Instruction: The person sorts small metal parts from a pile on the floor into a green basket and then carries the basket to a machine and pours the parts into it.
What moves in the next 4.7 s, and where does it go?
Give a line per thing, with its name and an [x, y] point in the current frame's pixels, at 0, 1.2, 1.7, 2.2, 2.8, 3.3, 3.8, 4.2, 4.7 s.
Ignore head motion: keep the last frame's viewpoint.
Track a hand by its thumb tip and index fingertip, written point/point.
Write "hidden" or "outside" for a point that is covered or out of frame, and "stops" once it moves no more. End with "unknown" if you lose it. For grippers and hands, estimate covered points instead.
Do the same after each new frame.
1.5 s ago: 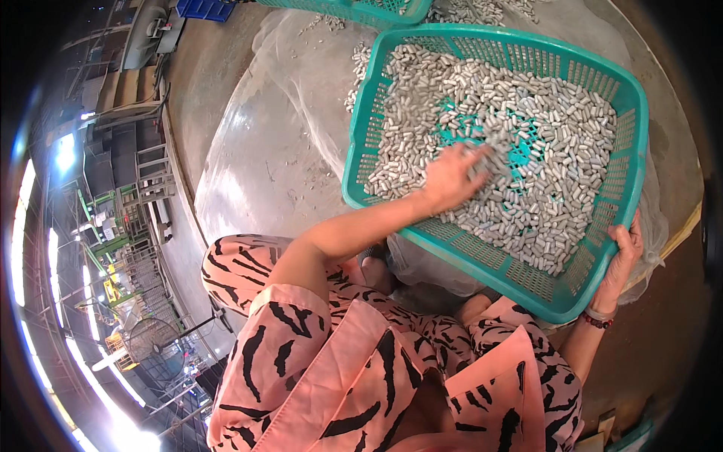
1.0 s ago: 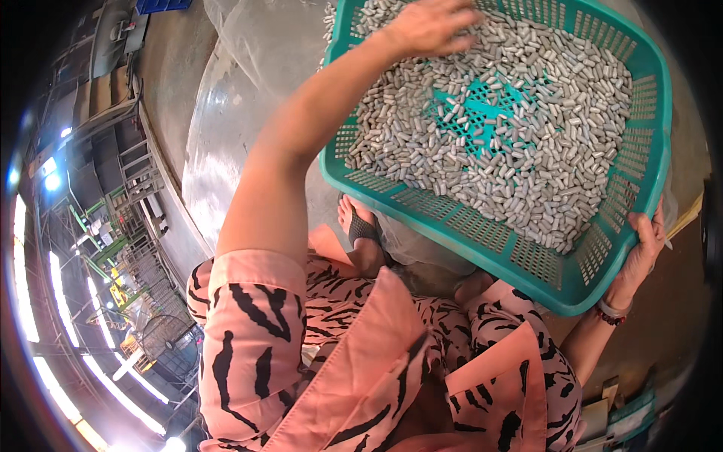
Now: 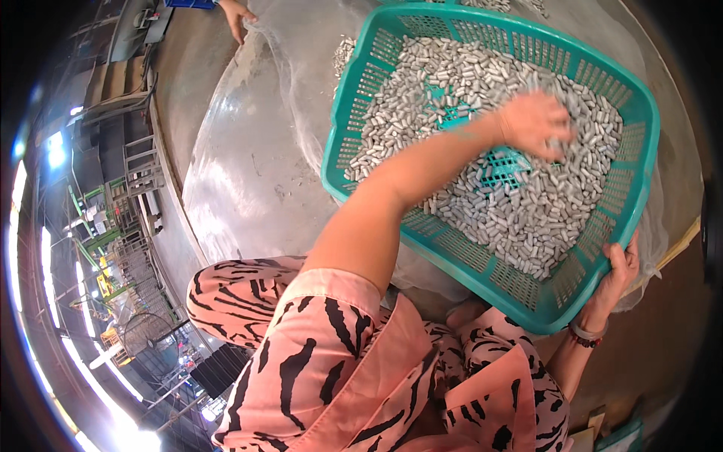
green plastic basket: [494, 156] [503, 160] [498, 160] [495, 172] [497, 163] [497, 163] [495, 170] [495, 164] [506, 160]
left hand: [552, 153]/[565, 134] [485, 80]/[499, 60] [409, 137]/[390, 118] [570, 213]/[547, 176] [437, 120]/[451, 103] [489, 197]/[461, 174] [576, 183]/[595, 165] [442, 130]/[436, 99] [575, 210]/[591, 203]

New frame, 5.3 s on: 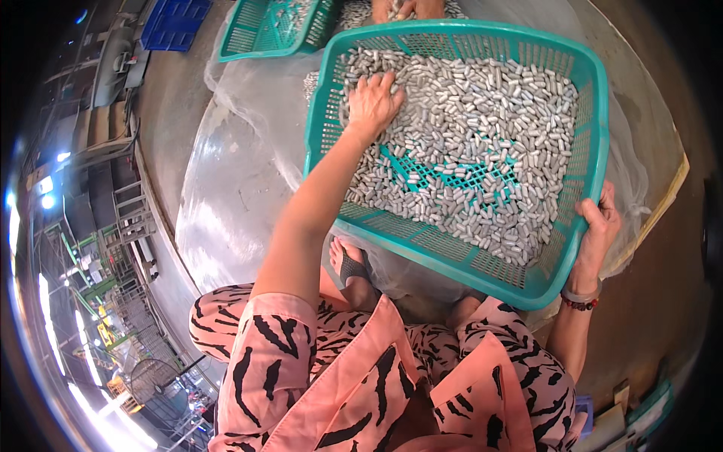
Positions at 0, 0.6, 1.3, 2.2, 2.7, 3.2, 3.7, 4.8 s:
bunch of small grey cylindrical parts: [458, 153] [458, 148] [461, 148] [455, 144] [465, 154] [462, 147] [468, 151] [475, 152]
left hand: [404, 93]/[393, 78] [528, 154]/[537, 134] [421, 145]/[404, 125] [430, 121]/[411, 107] [392, 65]/[385, 45] [480, 175]/[480, 154] [440, 83]/[446, 63] [451, 96]/[462, 76]

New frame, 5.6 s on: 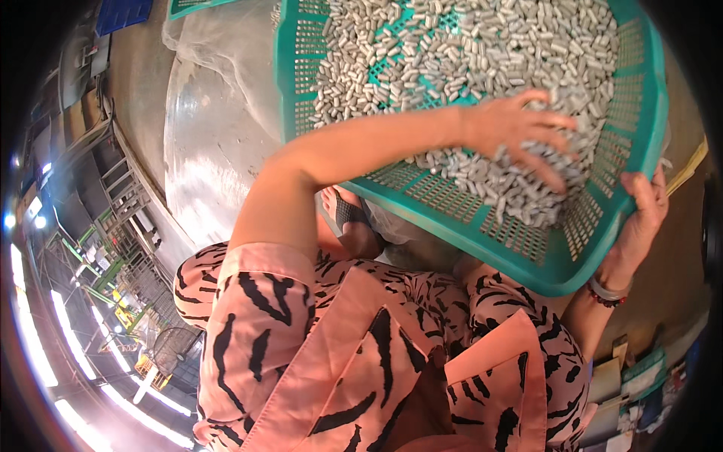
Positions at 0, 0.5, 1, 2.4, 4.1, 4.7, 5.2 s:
green plastic basket: [469, 96] [461, 81] [455, 69] [470, 83] [451, 60] [370, 52] [353, 36]
bunch of small grey cylindrical parts: [474, 79] [468, 70] [449, 54] [464, 69] [440, 59] [374, 77] [358, 46]
left hand: [520, 165]/[551, 186] [380, 60]/[396, 39] [532, 163]/[557, 182] [494, 23]/[515, 12] [327, 88]/[311, 70] [241, 87]/[244, 74] [241, 52]/[244, 46]
right hand: [637, 165]/[635, 136] [654, 125]/[645, 104] [641, 162]/[639, 129] [621, 160]/[621, 139] [602, 112]/[610, 98] [570, 93]/[567, 80] outside

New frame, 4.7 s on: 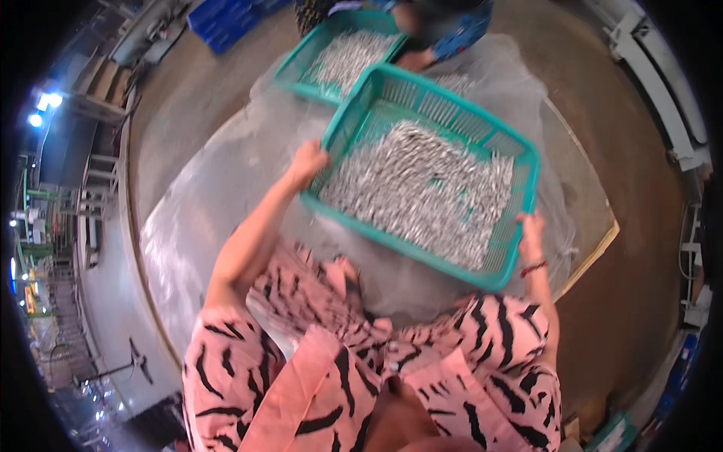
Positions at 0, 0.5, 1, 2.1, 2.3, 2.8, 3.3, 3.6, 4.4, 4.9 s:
green plastic basket: [421, 176] [414, 163] [432, 126] [463, 175] [451, 180] [422, 195] [426, 181] [424, 181] [437, 161] [431, 177]
bunch of small grey cylindrical parts: [418, 192] [413, 170] [424, 108] [439, 157] [428, 163] [400, 183] [406, 163] [404, 172] [417, 152] [416, 175]
left hand: [327, 160]/[330, 152] [329, 135]/[327, 131] [341, 86]/[352, 86] [385, 117]/[393, 123] [381, 115]/[391, 126] [351, 151]/[348, 168] [351, 149]/[348, 163] [344, 151]/[351, 164] [344, 148]/[349, 163] [346, 154]/[350, 173]
right hand: [522, 214]/[521, 207] [538, 148]/[529, 144] [565, 118]/[560, 121] [578, 192]/[578, 196] [553, 197]/[556, 194] [510, 223]/[511, 220] [501, 225]/[501, 225] [505, 219]/[504, 220] [513, 230]/[516, 226] [511, 215]/[511, 217]

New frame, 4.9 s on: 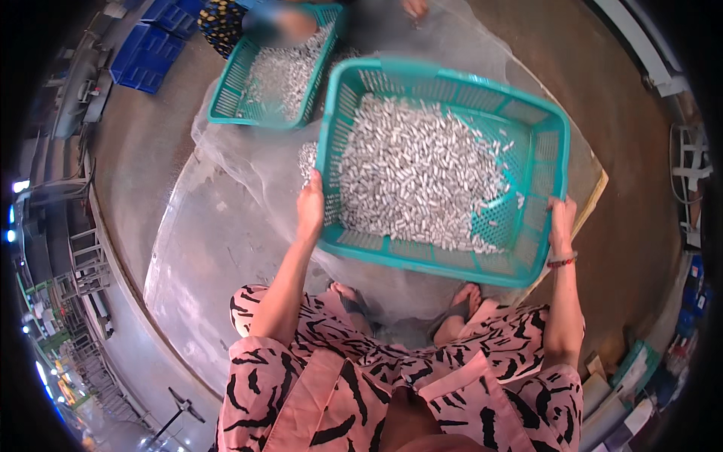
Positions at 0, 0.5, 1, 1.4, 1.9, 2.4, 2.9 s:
green plastic basket: [441, 174] [441, 180] [521, 188] [675, 193] hidden hidden hidden
bunch of small grey cylindrical parts: [418, 176] [420, 178] [468, 177] [629, 148] hidden hidden hidden
left hand: [310, 172]/[324, 193] [303, 200]/[319, 215] [309, 204]/[334, 225] [246, 134]/[311, 189] unknown
right hand: [553, 202]/[552, 204] [556, 187]/[553, 189] [660, 186]/[648, 178] unknown

